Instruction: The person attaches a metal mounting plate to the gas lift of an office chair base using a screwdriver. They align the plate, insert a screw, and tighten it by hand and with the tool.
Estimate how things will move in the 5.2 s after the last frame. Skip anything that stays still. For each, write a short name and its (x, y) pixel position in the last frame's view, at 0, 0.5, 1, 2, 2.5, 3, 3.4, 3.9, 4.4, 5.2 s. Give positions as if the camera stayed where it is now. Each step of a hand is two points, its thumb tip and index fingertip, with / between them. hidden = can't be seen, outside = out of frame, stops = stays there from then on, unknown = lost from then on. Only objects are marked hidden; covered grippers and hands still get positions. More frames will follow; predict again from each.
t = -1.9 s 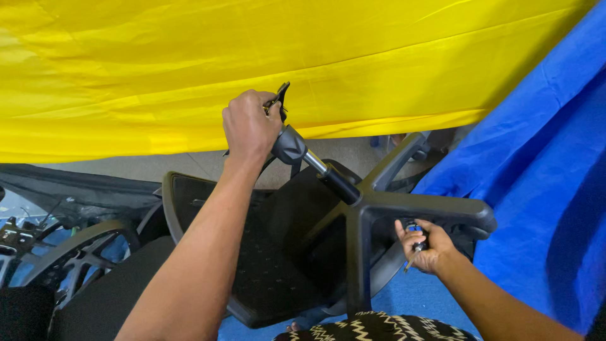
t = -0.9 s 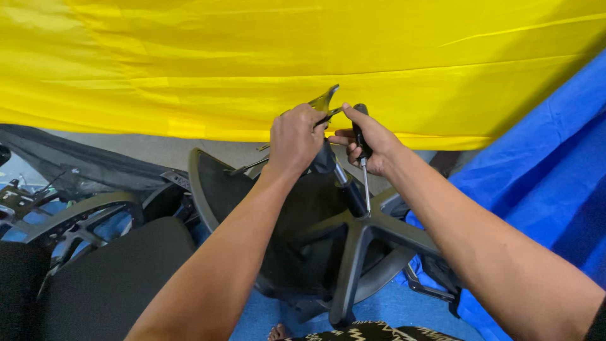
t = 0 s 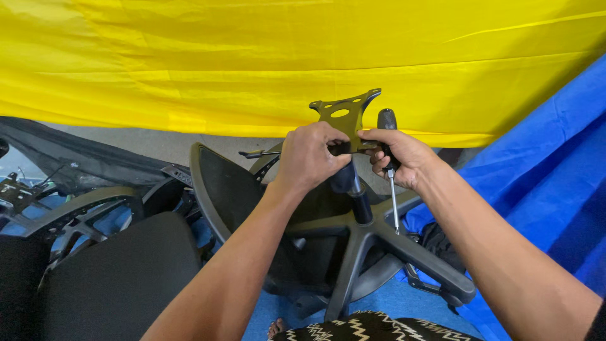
black-handled screwdriver: (390, 161) (393, 165) (398, 166) (383, 43) (350, 51) (347, 74) (347, 76) (350, 76) (355, 74) (367, 77)
left hand: (349, 157)/(345, 137) (349, 163)/(347, 142) (340, 164)/(346, 144) (337, 146)/(332, 127) (333, 149)/(331, 124) (347, 140)/(345, 127) (345, 135)/(343, 130) (346, 135)/(345, 132) (349, 131)/(347, 128) (349, 129)/(347, 126)
right hand: (364, 133)/(366, 136) (363, 136)/(368, 143) (367, 137)/(372, 147) (391, 3)/outside (343, 32)/(348, 21) (338, 63)/(344, 51) (345, 75)/(351, 7) (350, 55)/(353, 15) (358, 45)/(352, 22) (384, 43)/(377, 21)

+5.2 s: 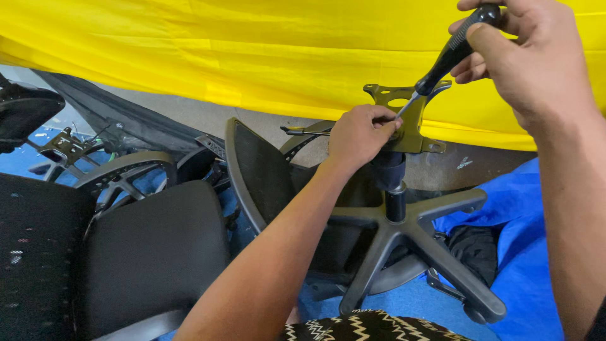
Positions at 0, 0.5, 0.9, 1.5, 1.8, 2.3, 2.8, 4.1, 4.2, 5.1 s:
black-handled screwdriver: (439, 70) (424, 76) (417, 83) (416, 85) (418, 83) (422, 83) (421, 88) (423, 87) (433, 74) (415, 101)
left hand: (399, 125)/(396, 121) (400, 126)/(399, 122) (402, 129)/(393, 121) (403, 129)/(395, 120) (401, 130)/(396, 120) (401, 130)/(402, 121) (399, 135)/(395, 124) (402, 140)/(397, 125) (401, 137)/(395, 124) (400, 133)/(414, 127)
right hand: (469, 33)/(465, 8) (441, 46)/(432, 21) (417, 46)/(437, 20) (421, 55)/(439, 30) (438, 58)/(420, 38) (430, 51)/(424, 34) (426, 66)/(437, 47) (397, 93)/(435, 62) (406, 73)/(432, 42) (453, 58)/(441, 35)

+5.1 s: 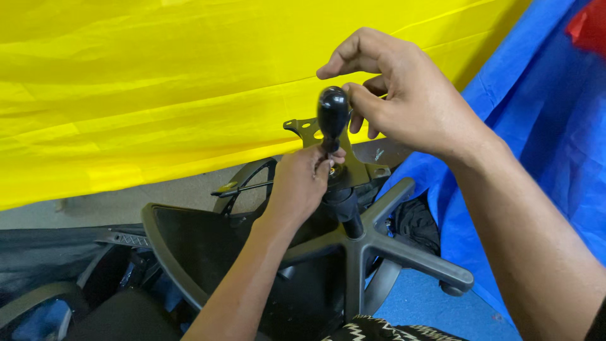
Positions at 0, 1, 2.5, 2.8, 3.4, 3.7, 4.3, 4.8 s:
black-handled screwdriver: (331, 128) (326, 116) (327, 111) (307, 122) (319, 120) (337, 123) (318, 115) (341, 130)
left hand: (329, 161)/(339, 151) (330, 158)/(337, 144) (319, 150)/(323, 143) (323, 151)/(321, 139) (319, 152)/(320, 126) (319, 153)/(313, 132) (321, 151)/(311, 126) (328, 157)/(326, 139)
right hand: (354, 93)/(335, 73) (329, 128)/(310, 89) (294, 123)/(306, 85) (299, 119)/(290, 78) (316, 133)/(293, 107) (309, 137)/(319, 106) (311, 130)/(315, 101) (324, 144)/(328, 110)

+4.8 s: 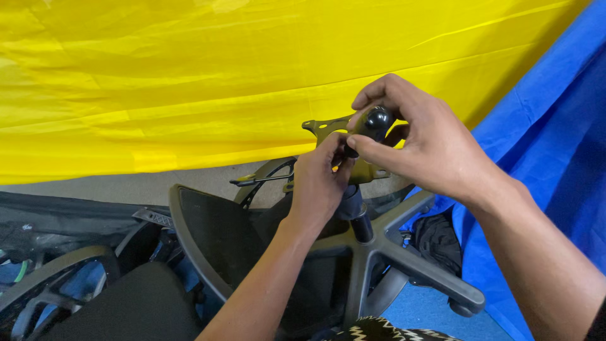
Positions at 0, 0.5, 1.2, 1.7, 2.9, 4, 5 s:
black-handled screwdriver: (367, 130) (371, 119) (365, 127) (355, 139) (359, 132) (368, 133) (344, 156)
left hand: (352, 157)/(352, 139) (356, 153)/(348, 137) (345, 157)/(347, 134) (343, 158)/(339, 142) (343, 159)/(344, 141) (343, 158)/(345, 148) (342, 161)/(349, 149)
right hand: (350, 141)/(357, 109) (355, 133)/(370, 96) (345, 137)/(369, 110) (332, 145)/(352, 116) (355, 145)/(355, 123) (367, 149)/(355, 124) (344, 177)/(327, 149)

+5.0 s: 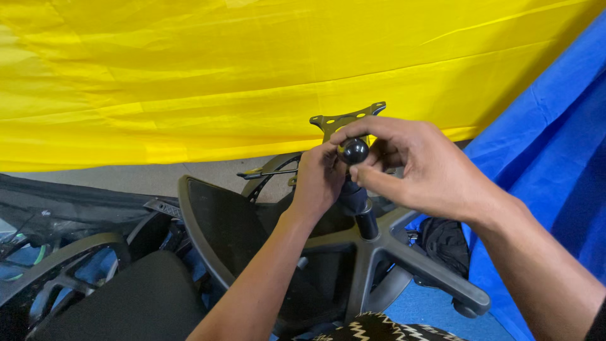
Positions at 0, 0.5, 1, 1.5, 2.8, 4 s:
black-handled screwdriver: (351, 152) (365, 125) (357, 131) (366, 118) (352, 111) (367, 119)
left hand: (350, 157)/(357, 146) (345, 150)/(347, 137) (353, 148)/(349, 127) (369, 147)/(364, 132) (357, 143)/(345, 121) (364, 141)/(354, 121)
right hand: (350, 173)/(334, 144) (349, 143)/(346, 101) (340, 145)/(346, 109) (361, 117)/(362, 76) (337, 119)/(347, 97) (373, 115)/(358, 103)

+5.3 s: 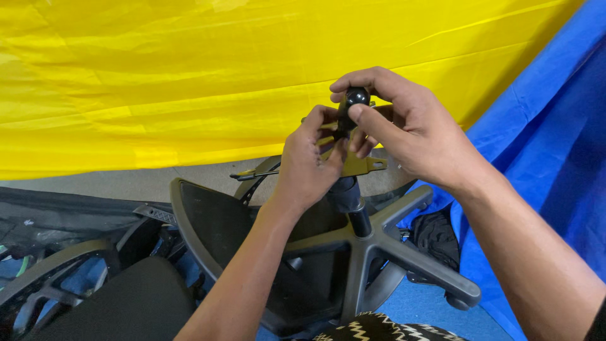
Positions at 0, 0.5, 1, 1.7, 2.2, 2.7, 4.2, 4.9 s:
black-handled screwdriver: (348, 114) (345, 113) (352, 118) (363, 123) (373, 129) (371, 134) (364, 133) (374, 131)
left hand: (349, 141)/(342, 119) (341, 139)/(335, 117) (348, 141)/(334, 112) (361, 143)/(347, 122) (360, 152)/(355, 128) (362, 156)/(357, 129) (355, 154)/(347, 132) (357, 159)/(347, 138)
right hand: (354, 114)/(338, 93) (345, 126)/(341, 84) (346, 135)/(337, 92) (370, 127)/(361, 100) (382, 138)/(371, 111) (372, 147)/(362, 115) (377, 143)/(366, 110) (369, 142)/(364, 119)

